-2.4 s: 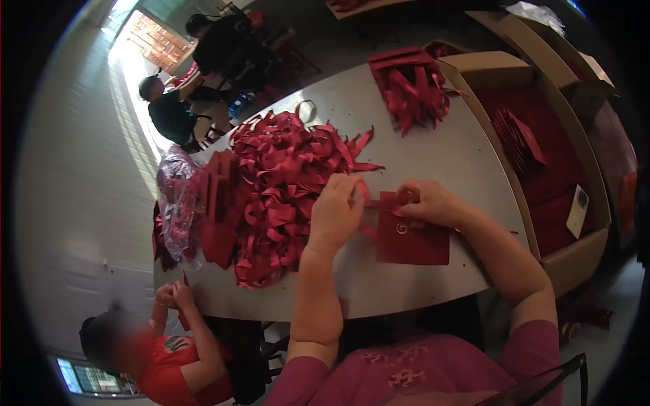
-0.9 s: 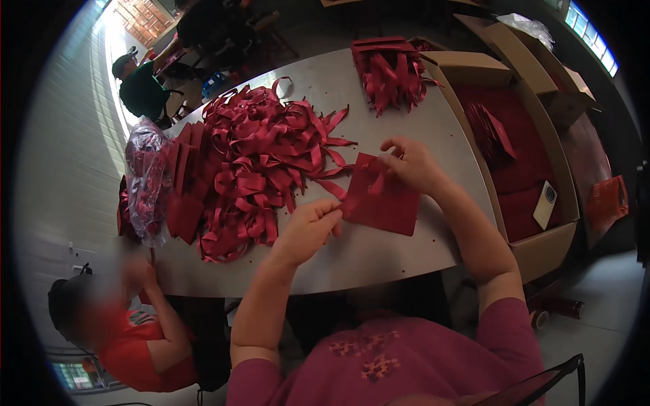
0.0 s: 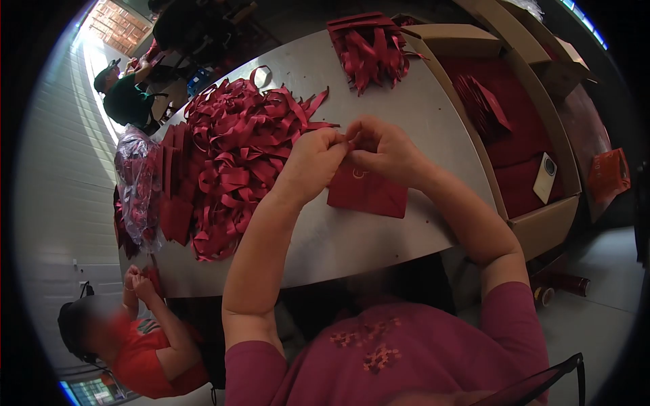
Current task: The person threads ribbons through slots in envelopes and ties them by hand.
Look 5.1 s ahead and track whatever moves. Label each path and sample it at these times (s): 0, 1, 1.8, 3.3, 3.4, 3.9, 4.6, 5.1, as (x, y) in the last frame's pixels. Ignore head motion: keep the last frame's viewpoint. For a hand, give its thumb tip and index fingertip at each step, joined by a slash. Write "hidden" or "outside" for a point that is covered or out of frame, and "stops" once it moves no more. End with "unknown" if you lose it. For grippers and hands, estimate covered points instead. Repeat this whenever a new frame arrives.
red paper envelope with gold logo: (369, 183) (383, 170) (362, 147) (364, 150) (366, 146) (360, 139) (365, 144) (374, 146)
red satin ribbon: (347, 145) (347, 151) (360, 117) (359, 120) (360, 118) (356, 121) (352, 124) (375, 123)
left hand: (346, 147)/(348, 158) (348, 175)/(344, 169) (333, 161)/(330, 150) (337, 167)/(336, 155) (340, 166)/(338, 156) (342, 167)/(336, 157) (341, 169)/(342, 155) (343, 170)/(345, 153)
right hand: (354, 157)/(348, 143) (360, 165)/(359, 155) (357, 161)/(353, 157) (354, 171)/(351, 166) (353, 171)/(352, 167) (353, 167)/(356, 162) (355, 170)/(353, 159) (398, 92)/(402, 89)

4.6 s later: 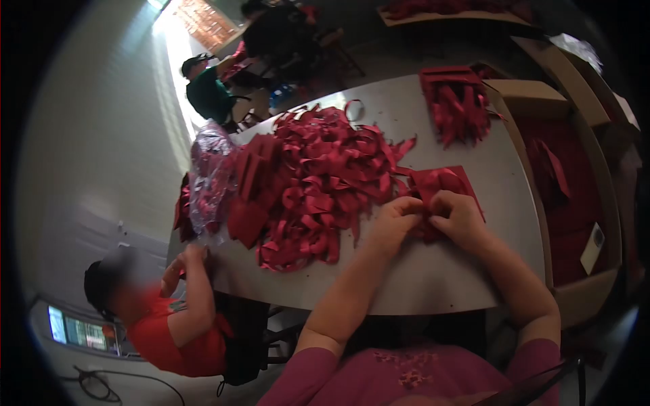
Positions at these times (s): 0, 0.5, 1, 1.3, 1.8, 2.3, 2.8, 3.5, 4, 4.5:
red satin ribbon: (439, 179) (457, 180) (455, 181) (457, 175) (452, 173) (445, 174) (439, 171) (435, 180) (428, 196) (427, 192)
left hand: (422, 218)/(425, 205) (423, 218)/(427, 203) (428, 222)/(432, 206) (428, 221)/(432, 211) (422, 222)/(420, 218) (407, 218)/(405, 216) (410, 186)/(408, 186) (403, 193)/(402, 190) (374, 196)/(373, 193) (383, 178)/(383, 171)
right hand: (434, 221)/(435, 211) (483, 156)/(486, 154) (462, 187)/(466, 186) (462, 188)/(463, 182) (466, 171)/(459, 165) (463, 175)/(460, 166) (459, 175)/(457, 167) (467, 166)/(459, 166) (457, 170)/(448, 168) (457, 169)/(448, 168)

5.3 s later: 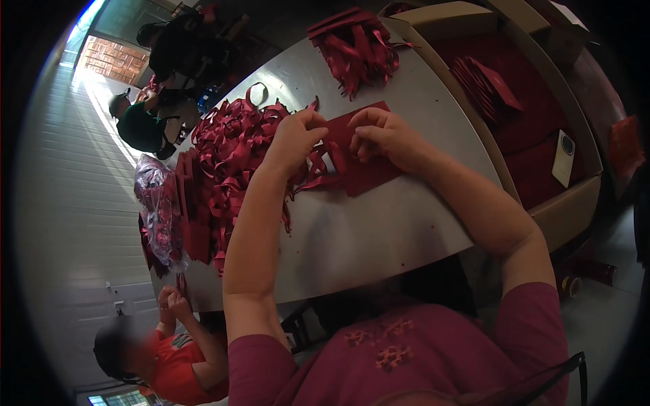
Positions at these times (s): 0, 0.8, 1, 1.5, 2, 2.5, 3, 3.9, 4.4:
red paper envelope with gold logo: (368, 149) (370, 179) (365, 176) (356, 175) (358, 179) (365, 177) (368, 177) (372, 173) (375, 177)
red satin ribbon: (335, 158) (331, 172) (324, 161) (311, 155) (315, 175) (320, 181) (325, 165) (337, 166) (347, 177)
left hand: (325, 131)/(326, 129) (344, 183)/(329, 183) (334, 172)/(325, 172) (330, 173)/(328, 175) (302, 148)/(313, 165) (320, 157)/(326, 158) (324, 161)/(328, 154) (326, 143)/(331, 131) (320, 138)/(312, 126)
right hand: (357, 132)/(351, 130) (349, 161)/(345, 133) (351, 156)/(353, 129) (350, 157)/(350, 133) (347, 164)/(347, 137) (346, 177)/(343, 139) (351, 168)/(347, 138) stops

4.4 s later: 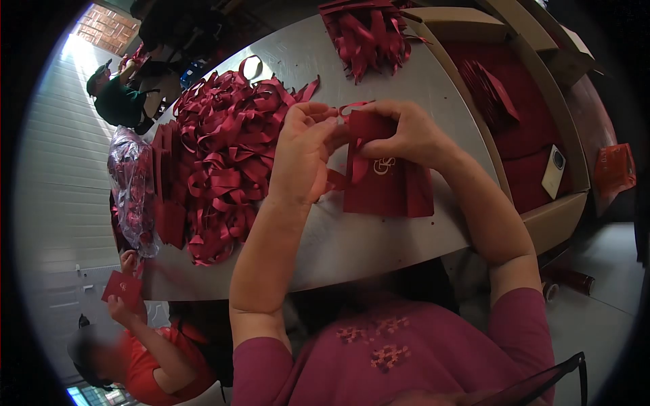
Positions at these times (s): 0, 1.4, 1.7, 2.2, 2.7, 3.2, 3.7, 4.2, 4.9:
red paper envelope with gold logo: (387, 166) (347, 111) (348, 117) (347, 122) (335, 126) (311, 112) (311, 119) (309, 121) (295, 124)
red satin ribbon: (356, 162) (338, 133) (339, 139) (339, 148) (340, 165) (347, 137) (350, 139) (337, 139) (321, 139)
left hand: (333, 116)/(323, 103) (342, 153)/(362, 168) (343, 170)/(355, 202) (253, 168)/(290, 157) (305, 149)/(320, 130) (318, 136)/(332, 132) (337, 157)/(329, 130) (313, 157)/(317, 147) (300, 157)/(310, 134)
right hand: (367, 150)/(357, 115) (380, 115)/(362, 99) (376, 122)/(359, 105) (373, 131)/(352, 114) (365, 132)/(340, 122) (347, 145)/(349, 154) (349, 146)/(358, 161) (381, 110)/(384, 101) (364, 134)/(369, 129)

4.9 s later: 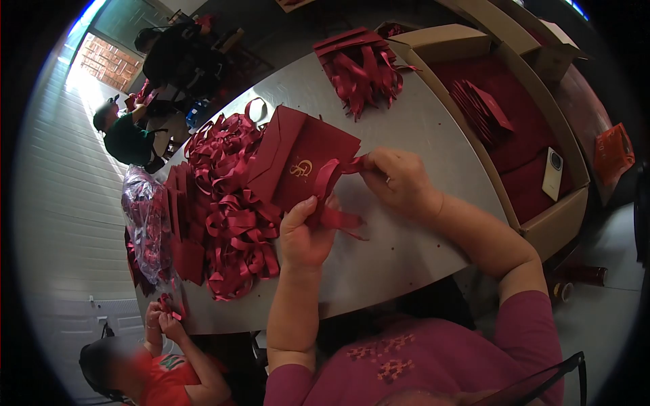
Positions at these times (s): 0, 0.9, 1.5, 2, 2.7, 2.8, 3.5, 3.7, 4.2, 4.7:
red paper envelope with gold logo: (303, 165) (296, 164) (321, 160) (346, 102) (346, 50) stops
red satin ribbon: (328, 181) (321, 176) (356, 206) (370, 159) (355, 78) (355, 80) hidden hidden hidden hidden
red paper envelope with gold logo: hidden hidden hidden hidden hidden hidden (486, 108) (522, 135) (363, 210) (358, 211)
left hand: (310, 199)/(318, 176) (294, 195)/(309, 165) (329, 192)/(323, 164) (314, 189)/(318, 177) (352, 198)/(347, 190) (353, 198)/(350, 191) (353, 195)/(352, 193) (350, 195)/(351, 191) (345, 200)/(324, 184) (339, 200)/(319, 191)
right hand: (366, 172)/(370, 167) (363, 187)/(369, 181) (362, 161)/(355, 158) (395, 115)/(388, 112) (359, 37)/(374, 37) (366, 38)/(386, 35) (488, 126)/(496, 129) (522, 118)/(520, 110) (395, 237)/(386, 222) (244, 165)/(243, 158)

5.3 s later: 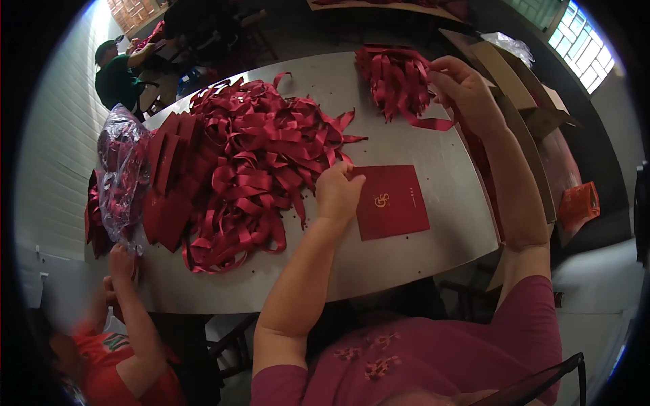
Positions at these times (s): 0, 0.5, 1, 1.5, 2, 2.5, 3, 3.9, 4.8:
red paper envelope with gold logo: (389, 201) (403, 197) (405, 183) (393, 165) (366, 140) (383, 190) (403, 196) (398, 198) (403, 200)
red satin ribbon: (432, 117) (450, 165) (444, 167) (444, 168) (443, 171) (447, 175) (449, 183) (447, 186) (455, 180)
left hand: (361, 176)/(354, 174) (405, 214)/(401, 176) (395, 210)/(394, 184) (377, 177)/(378, 174) (339, 140)/(345, 136) (351, 164)/(346, 149) (351, 183)/(346, 186) (359, 174)/(358, 171) (370, 178)/(369, 171)
right hand: (428, 79)/(425, 79) (439, 134)/(437, 133) (446, 141)/(440, 125) (446, 141)/(442, 136) (440, 142)/(438, 139) (433, 152)/(432, 149) (405, 183)/(405, 179) (402, 185)/(402, 180) (400, 167)/(394, 167)

